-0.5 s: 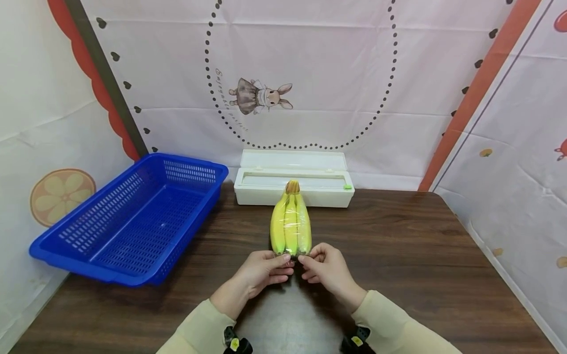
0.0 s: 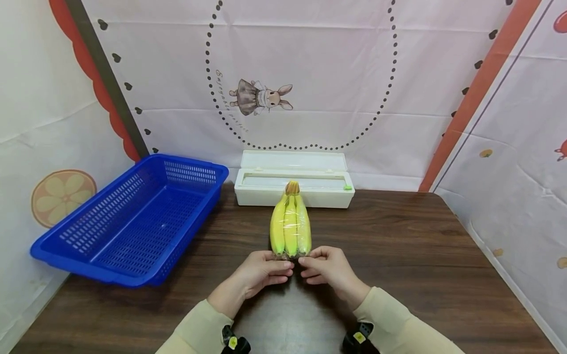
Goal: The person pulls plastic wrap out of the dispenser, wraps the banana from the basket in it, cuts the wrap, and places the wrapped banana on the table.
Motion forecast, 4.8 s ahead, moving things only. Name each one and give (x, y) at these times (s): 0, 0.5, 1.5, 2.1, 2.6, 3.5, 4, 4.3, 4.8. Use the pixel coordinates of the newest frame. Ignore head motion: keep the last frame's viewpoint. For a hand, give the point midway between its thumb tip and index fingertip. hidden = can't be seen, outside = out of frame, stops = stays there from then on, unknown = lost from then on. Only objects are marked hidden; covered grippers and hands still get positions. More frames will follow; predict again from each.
left hand: (288, 264) (288, 261) (283, 261) (277, 254) (283, 245) stops
right hand: (298, 261) (298, 262) (301, 259) (299, 257) (302, 243) (300, 245) (295, 251) (298, 254) (300, 252)

